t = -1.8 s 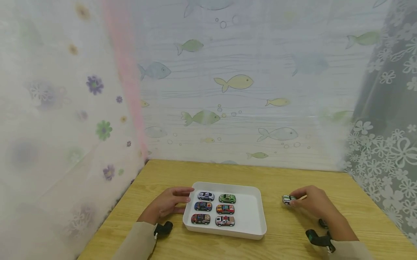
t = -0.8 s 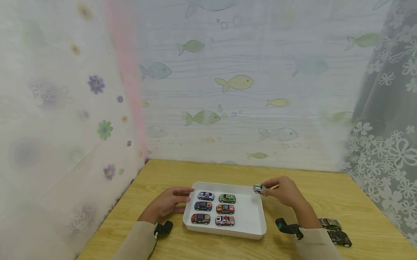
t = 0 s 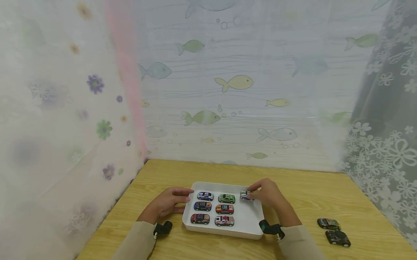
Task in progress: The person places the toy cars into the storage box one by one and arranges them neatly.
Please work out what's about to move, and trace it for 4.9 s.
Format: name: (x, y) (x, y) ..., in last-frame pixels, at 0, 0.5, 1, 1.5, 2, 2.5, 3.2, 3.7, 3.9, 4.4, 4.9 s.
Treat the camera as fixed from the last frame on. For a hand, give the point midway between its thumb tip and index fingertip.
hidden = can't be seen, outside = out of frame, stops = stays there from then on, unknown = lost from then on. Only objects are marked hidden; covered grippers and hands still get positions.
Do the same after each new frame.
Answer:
right hand: (245, 194) (245, 197) (245, 198) (246, 198) (250, 192) (280, 196) (318, 205) (325, 215) (327, 219) stops

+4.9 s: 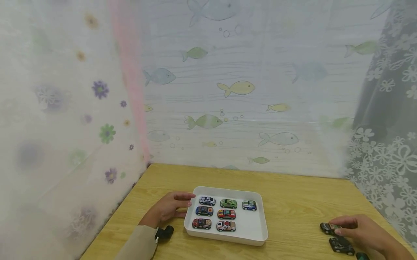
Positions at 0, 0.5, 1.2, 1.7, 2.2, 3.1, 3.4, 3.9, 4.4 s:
black and green toy car: (331, 229) (328, 222) (309, 208) (289, 199) (275, 195) (254, 200) (250, 205) (248, 212) (249, 216)
right hand: (330, 226) (329, 219) (307, 205) (288, 196) (274, 194) (252, 200) (248, 204) (247, 211) (248, 214)

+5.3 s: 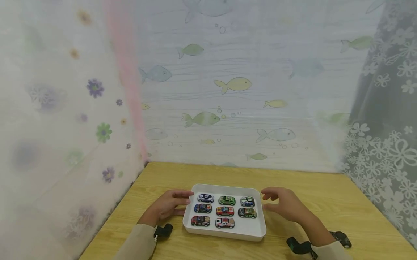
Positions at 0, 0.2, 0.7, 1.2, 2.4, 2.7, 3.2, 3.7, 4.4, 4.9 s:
black toy jeep: (339, 239) (339, 239) (339, 239) (339, 239) (331, 237) (328, 237) (319, 235) (302, 233) (284, 230) (276, 216)
right hand: (260, 200) (276, 202) (316, 211) (340, 227) (332, 237) (329, 237) (320, 235) (302, 233) (282, 230) (275, 217)

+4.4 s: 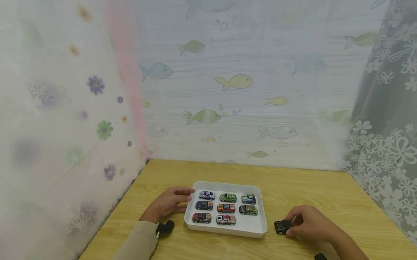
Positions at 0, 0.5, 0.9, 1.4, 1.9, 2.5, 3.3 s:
black toy jeep: (285, 227) (278, 214) (267, 204) (256, 194) (250, 201) (248, 213) (249, 221)
right hand: (283, 228) (276, 214) (266, 206) (254, 196) (249, 202) (247, 213) (246, 219)

